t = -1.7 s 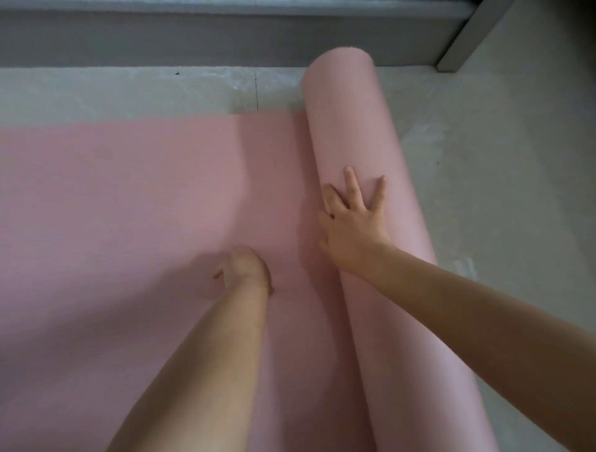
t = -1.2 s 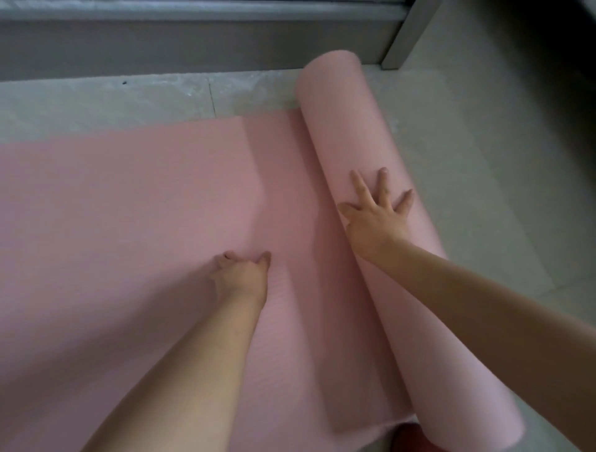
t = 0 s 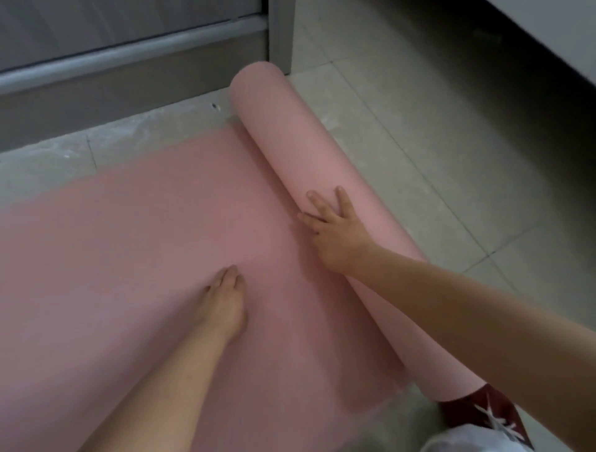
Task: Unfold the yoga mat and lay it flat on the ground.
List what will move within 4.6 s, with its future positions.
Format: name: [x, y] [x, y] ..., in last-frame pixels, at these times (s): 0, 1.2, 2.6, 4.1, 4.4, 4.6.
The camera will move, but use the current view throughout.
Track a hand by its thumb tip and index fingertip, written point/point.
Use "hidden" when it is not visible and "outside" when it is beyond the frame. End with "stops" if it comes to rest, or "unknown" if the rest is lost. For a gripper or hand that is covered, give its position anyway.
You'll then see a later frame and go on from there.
pink yoga mat: [158, 298] [263, 248] [326, 179] [332, 165] [338, 162] [338, 161]
left hand: [238, 296]/[239, 262] [322, 267]/[301, 250] [374, 166]/[357, 155] [377, 167]/[352, 160] [376, 160]/[359, 146] [376, 160]/[361, 143]
right hand: [321, 250]/[326, 256] [417, 223]/[405, 196] [410, 151]/[412, 140] [433, 171]/[432, 162] [462, 201]/[457, 194] [458, 210]/[457, 193]

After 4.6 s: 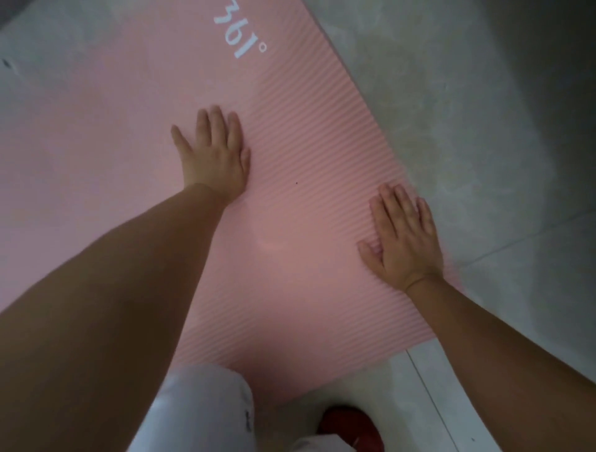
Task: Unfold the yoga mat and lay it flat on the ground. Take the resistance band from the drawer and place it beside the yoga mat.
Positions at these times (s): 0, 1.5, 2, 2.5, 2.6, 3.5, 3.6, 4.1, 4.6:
left hand: [243, 146]/[227, 110] outside unknown
right hand: [361, 231]/[377, 193] outside unknown

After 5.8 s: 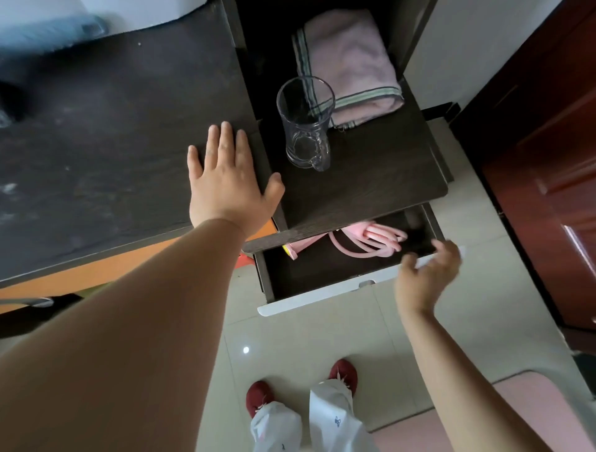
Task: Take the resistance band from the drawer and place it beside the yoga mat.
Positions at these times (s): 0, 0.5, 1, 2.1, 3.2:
white-fronted drawer: [349, 261] [351, 261] [360, 288] [376, 322] [376, 322]
pink pedal resistance band: [354, 238] [354, 238] [354, 238] [368, 293] [324, 233]
left hand: [272, 169]/[234, 124] [270, 173]/[237, 131] [273, 176]/[239, 136] [305, 280]/[294, 258] [211, 236]/[205, 231]
right hand: [416, 252]/[425, 242] [352, 273]/[364, 287] [364, 330]/[377, 342] [366, 329]/[378, 329] [372, 291]/[401, 273]

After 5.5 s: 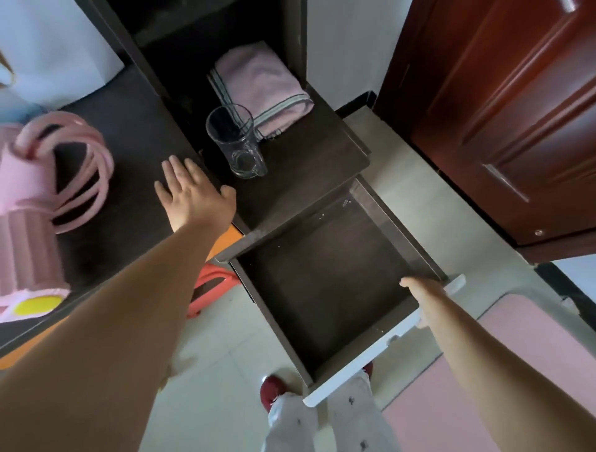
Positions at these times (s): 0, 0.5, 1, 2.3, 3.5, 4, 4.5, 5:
white-fronted drawer: [335, 284] [320, 262] [309, 244] [296, 245] [306, 236] stops
pink pedal resistance band: [28, 200] [28, 200] [28, 200] [28, 200] [28, 200] [23, 220] outside [337, 239]
left hand: [219, 187]/[179, 157] [212, 163]/[180, 140] [196, 156]/[157, 139] [197, 156]/[157, 138] outside outside outside [191, 114]/[221, 71]
right hand: [400, 286]/[421, 293] [366, 239]/[396, 255] [316, 197]/[323, 214] [307, 182]/[314, 199] [58, 182]/[55, 186] outside outside [421, 242]/[455, 162]

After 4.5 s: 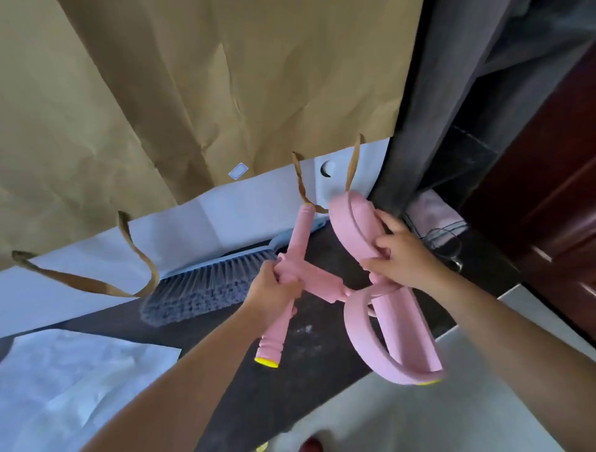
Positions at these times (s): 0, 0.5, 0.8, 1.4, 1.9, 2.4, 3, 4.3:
pink pedal resistance band: [354, 289] outside outside outside outside outside outside [537, 448]
left hand: [295, 287]/[289, 275] [593, 273]/[594, 251] outside outside outside [584, 412]/[581, 408] [550, 412]/[552, 410] [559, 418]/[564, 413]
right hand: [362, 262]/[382, 270] outside outside outside outside outside outside outside

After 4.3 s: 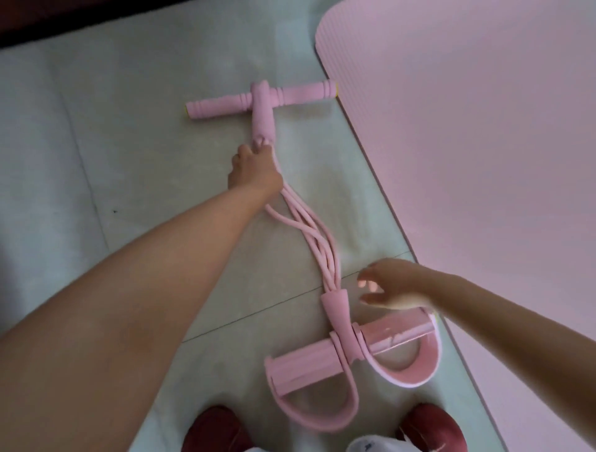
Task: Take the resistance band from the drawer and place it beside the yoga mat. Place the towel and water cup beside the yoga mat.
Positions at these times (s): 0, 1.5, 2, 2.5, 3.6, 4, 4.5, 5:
pink pedal resistance band: [312, 247] [280, 221] [280, 221] [280, 221] [280, 221] hidden hidden hidden

